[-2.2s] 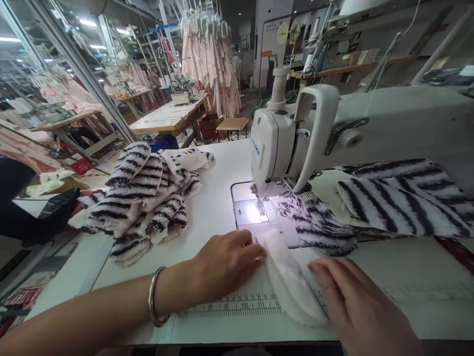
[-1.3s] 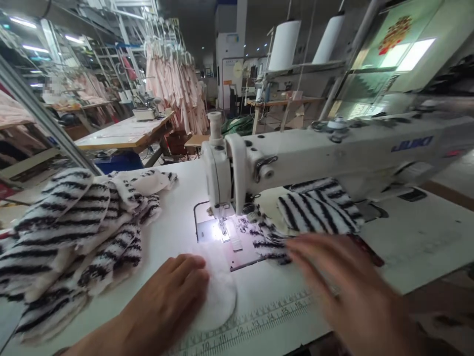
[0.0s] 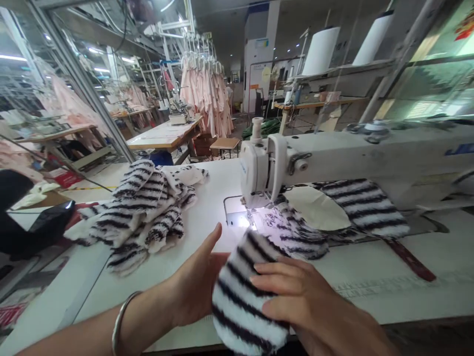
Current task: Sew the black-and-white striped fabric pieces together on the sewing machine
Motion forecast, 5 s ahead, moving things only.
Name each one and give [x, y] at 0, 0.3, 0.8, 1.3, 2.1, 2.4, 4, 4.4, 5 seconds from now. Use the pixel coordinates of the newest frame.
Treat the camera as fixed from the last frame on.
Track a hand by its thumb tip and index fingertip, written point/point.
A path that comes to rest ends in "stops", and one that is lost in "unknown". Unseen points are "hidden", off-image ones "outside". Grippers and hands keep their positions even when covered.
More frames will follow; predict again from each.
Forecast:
black-and-white striped fabric piece: [248, 295] [245, 296] [236, 260] [238, 266] [238, 271] [237, 271] [350, 220] [359, 194] [356, 203]
black-and-white striped fabric piece: [363, 206] [363, 206] [363, 206] [363, 206] [363, 206] [363, 206] [363, 206] [363, 206] [375, 215]
left hand: [228, 231]/[256, 273] [240, 281]/[242, 274] [227, 242]/[226, 240] [228, 249]/[227, 241] [226, 248]/[225, 243] [230, 242]/[224, 239] unknown

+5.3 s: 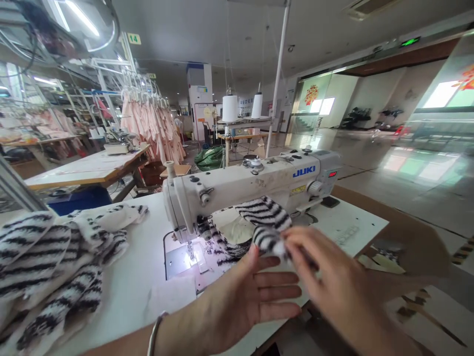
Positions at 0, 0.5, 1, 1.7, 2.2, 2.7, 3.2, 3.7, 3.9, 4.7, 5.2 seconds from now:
black-and-white striped fabric piece: [273, 242] [235, 303] [192, 309] [181, 323] [165, 344] [178, 334] [193, 294] [195, 289] [187, 284] [187, 281] [185, 268]
left hand: [260, 252]/[287, 267] [232, 311]/[236, 293] [166, 283]/[173, 276] [164, 291]/[159, 288] [169, 280]/[166, 285] [168, 298]/[181, 278] [177, 282]/[190, 263] [178, 281]/[189, 263] [166, 285]/[181, 272] [175, 299]/[188, 293] [172, 278]/[186, 272]

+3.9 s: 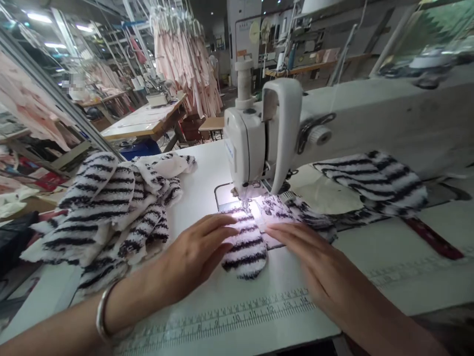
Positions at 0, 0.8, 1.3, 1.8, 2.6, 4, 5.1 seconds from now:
black-and-white striped fabric piece: [244, 240] [241, 238] [237, 221] [233, 211] [239, 217] [237, 217] [221, 192]
left hand: [231, 245]/[246, 235] [244, 262]/[256, 257] [235, 237]/[248, 233] [235, 225]/[246, 217] [236, 232]/[243, 228] [247, 246]/[256, 243] [232, 219]/[235, 216]
right hand: [300, 253]/[263, 233] [277, 296]/[254, 269] [274, 266]/[247, 242] [276, 232]/[249, 219] [280, 235]/[248, 225] [285, 264]/[257, 239] [286, 257]/[260, 239]

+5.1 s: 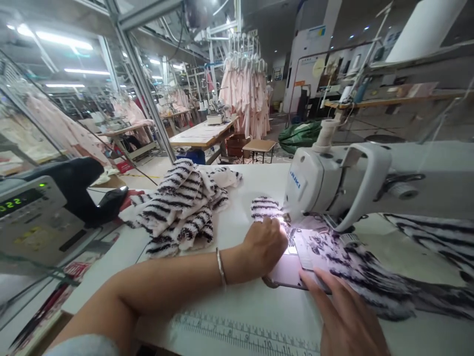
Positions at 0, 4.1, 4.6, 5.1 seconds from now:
black-and-white striped fabric piece: [267, 214] [241, 322] [74, 195] [171, 195]
left hand: [273, 243]/[277, 241] [221, 301]/[234, 287] [66, 169]/[86, 176] [166, 188]/[166, 189]

